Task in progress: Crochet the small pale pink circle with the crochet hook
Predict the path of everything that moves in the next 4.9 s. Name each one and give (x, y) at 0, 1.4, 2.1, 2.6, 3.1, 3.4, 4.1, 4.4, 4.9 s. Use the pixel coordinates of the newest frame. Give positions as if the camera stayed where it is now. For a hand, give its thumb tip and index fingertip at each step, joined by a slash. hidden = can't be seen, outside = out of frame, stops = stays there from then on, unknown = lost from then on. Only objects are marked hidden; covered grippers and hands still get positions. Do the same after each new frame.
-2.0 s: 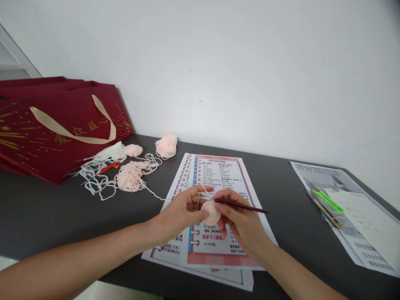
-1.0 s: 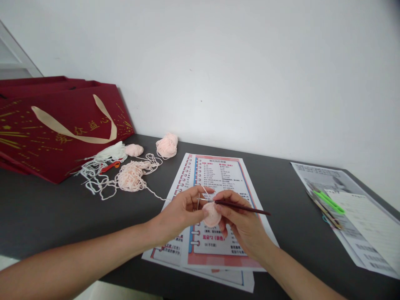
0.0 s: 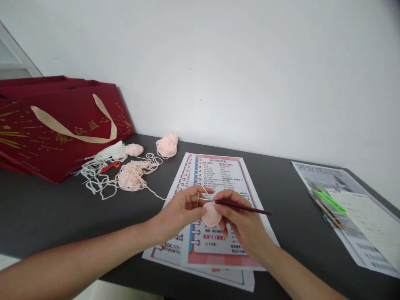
dark red crochet hook: (238, 207) (237, 207) (237, 210) (237, 212) (237, 213) (238, 216) (235, 212) (236, 212) (236, 208)
right hand: (215, 205)/(216, 202) (216, 206)/(215, 203) (215, 210)/(214, 207) (214, 213)/(213, 208) (213, 215)/(214, 208) (210, 217)/(213, 211) (217, 210)/(217, 211) (217, 206)/(217, 210) (217, 205)/(219, 206)

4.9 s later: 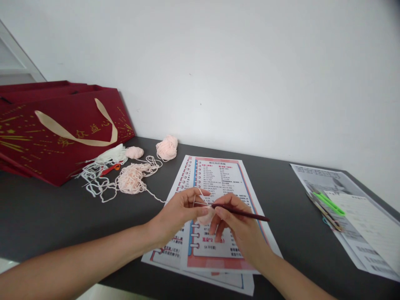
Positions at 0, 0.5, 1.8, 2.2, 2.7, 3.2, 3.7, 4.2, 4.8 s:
dark red crochet hook: (234, 211) (243, 208) (265, 224) (249, 238) (236, 237) (249, 227) (250, 229) (236, 239) (245, 228)
small pale pink crocheted circle: (205, 216) (211, 214) (214, 201) (213, 200) (211, 198) (207, 195) (208, 196) (209, 196) (216, 205)
left hand: (213, 210)/(211, 197) (219, 208)/(216, 190) (219, 195)/(218, 178) (217, 194)/(216, 178) (215, 191)/(214, 177) (214, 190)/(213, 175) (214, 191)/(215, 175) (214, 191)/(215, 175) (225, 198)/(220, 176)
right hand: (215, 207)/(217, 209) (226, 202)/(226, 206) (237, 206)/(240, 213) (231, 215)/(230, 223) (224, 214)/(222, 222) (229, 208)/(229, 212) (230, 209)/(230, 214) (224, 215)/(221, 223) (227, 210)/(223, 217)

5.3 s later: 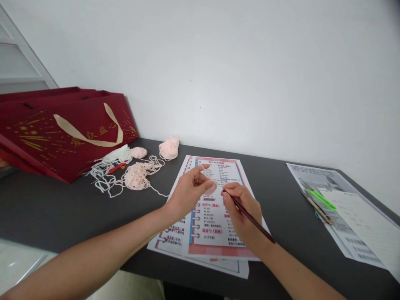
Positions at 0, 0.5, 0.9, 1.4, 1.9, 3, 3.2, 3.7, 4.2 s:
dark red crochet hook: (242, 209) (238, 216) (247, 189) (229, 223) (250, 196) (250, 193) (247, 192) (249, 191) (251, 195)
small pale pink crocheted circle: (209, 188) (205, 184) (212, 190) (214, 197) (209, 192) (202, 200) (207, 195) (211, 194) (210, 193)
left hand: (216, 182)/(211, 167) (211, 180)/(214, 167) (216, 185)/(216, 184) (222, 190)/(221, 176) (214, 185)/(218, 174) (209, 195)/(218, 187) (213, 191)/(218, 181) (217, 189)/(219, 180) (217, 188)/(217, 179)
right hand: (225, 195)/(224, 197) (225, 202)/(224, 209) (233, 186)/(237, 190) (221, 203)/(218, 209) (230, 189)/(233, 192) (235, 192)/(238, 194) (231, 189)/(233, 190) (230, 188)/(230, 185) (229, 192)/(230, 190)

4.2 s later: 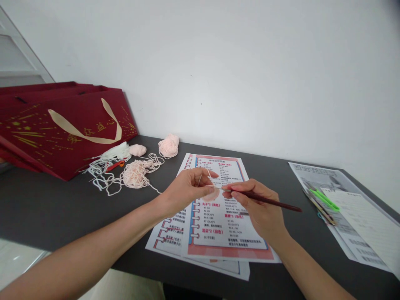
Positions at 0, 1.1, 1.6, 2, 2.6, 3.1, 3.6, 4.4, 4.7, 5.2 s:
dark red crochet hook: (255, 197) (237, 223) (235, 226) (247, 199) (251, 206) (245, 211) (249, 196) (260, 202) (255, 194) (251, 190)
small pale pink crocheted circle: (211, 193) (208, 191) (214, 200) (209, 190) (207, 187) (215, 198) (211, 196) (203, 197) (203, 202) (210, 194)
left hand: (218, 189)/(218, 178) (212, 187)/(215, 174) (220, 192)/(219, 178) (215, 182)/(212, 165) (211, 182)/(214, 174) (221, 190)/(220, 174) (216, 187)/(219, 174) (212, 191)/(220, 183) (211, 196)/(221, 188) (218, 188)/(220, 171)
right hand: (232, 193)/(233, 191) (222, 206)/(217, 206) (222, 206)/(212, 204) (227, 191)/(225, 191) (230, 194)/(228, 195) (225, 197)/(221, 197) (230, 191)/(229, 190) (235, 199)/(235, 200) (237, 195)/(240, 193) (234, 187)/(235, 185)

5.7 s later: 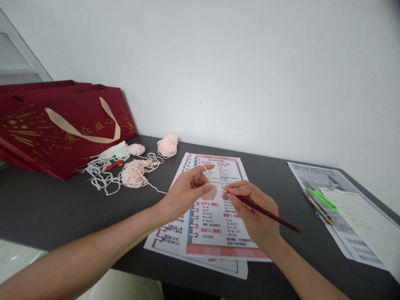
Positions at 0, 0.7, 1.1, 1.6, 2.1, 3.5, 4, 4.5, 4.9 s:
dark red crochet hook: (254, 207) (238, 223) (230, 226) (249, 194) (240, 189) (255, 202) (247, 190) (251, 192) (252, 208)
small pale pink crocheted circle: (209, 193) (208, 196) (210, 194) (207, 189) (211, 195) (201, 198) (202, 197) (208, 193) (208, 193)
left hand: (215, 185)/(214, 166) (217, 190)/(218, 172) (217, 185)/(215, 170) (213, 184)/(216, 181) (218, 188)/(217, 181) (209, 192)/(219, 182) (211, 193)/(218, 186) (217, 189)/(219, 178) (215, 187)/(218, 178)
right hand: (229, 196)/(229, 197) (222, 205)/(212, 203) (220, 208)/(208, 204) (230, 190)/(227, 191) (229, 186)/(229, 187) (232, 199)/(230, 199) (233, 189)/(234, 189) (232, 188)/(232, 187) (227, 196)/(225, 197)

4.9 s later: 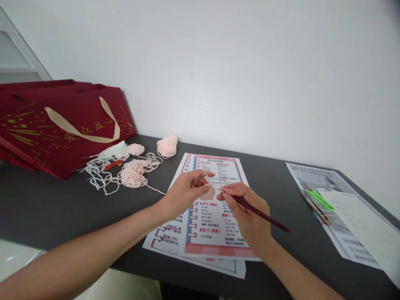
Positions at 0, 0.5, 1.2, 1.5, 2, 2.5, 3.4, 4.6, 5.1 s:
dark red crochet hook: (250, 208) (232, 221) (239, 214) (245, 196) (239, 191) (236, 223) (250, 204) (251, 191) (250, 207)
small pale pink crocheted circle: (207, 193) (207, 196) (207, 189) (206, 188) (211, 195) (212, 201) (199, 197) (209, 193) (208, 190)
left hand: (214, 187)/(216, 178) (215, 192)/(218, 179) (211, 184)/(214, 170) (209, 184)/(209, 189) (216, 187)/(217, 170) (217, 193)/(220, 180) (206, 191)/(216, 181) (215, 186)/(218, 174) (215, 183)/(213, 178)
right hand: (225, 196)/(223, 197) (219, 205)/(210, 203) (223, 199)/(219, 200) (226, 189)/(225, 191) (227, 186)/(226, 186) (221, 202)/(214, 201) (228, 199)/(226, 199) (233, 186)/(233, 187) (227, 196)/(225, 196)

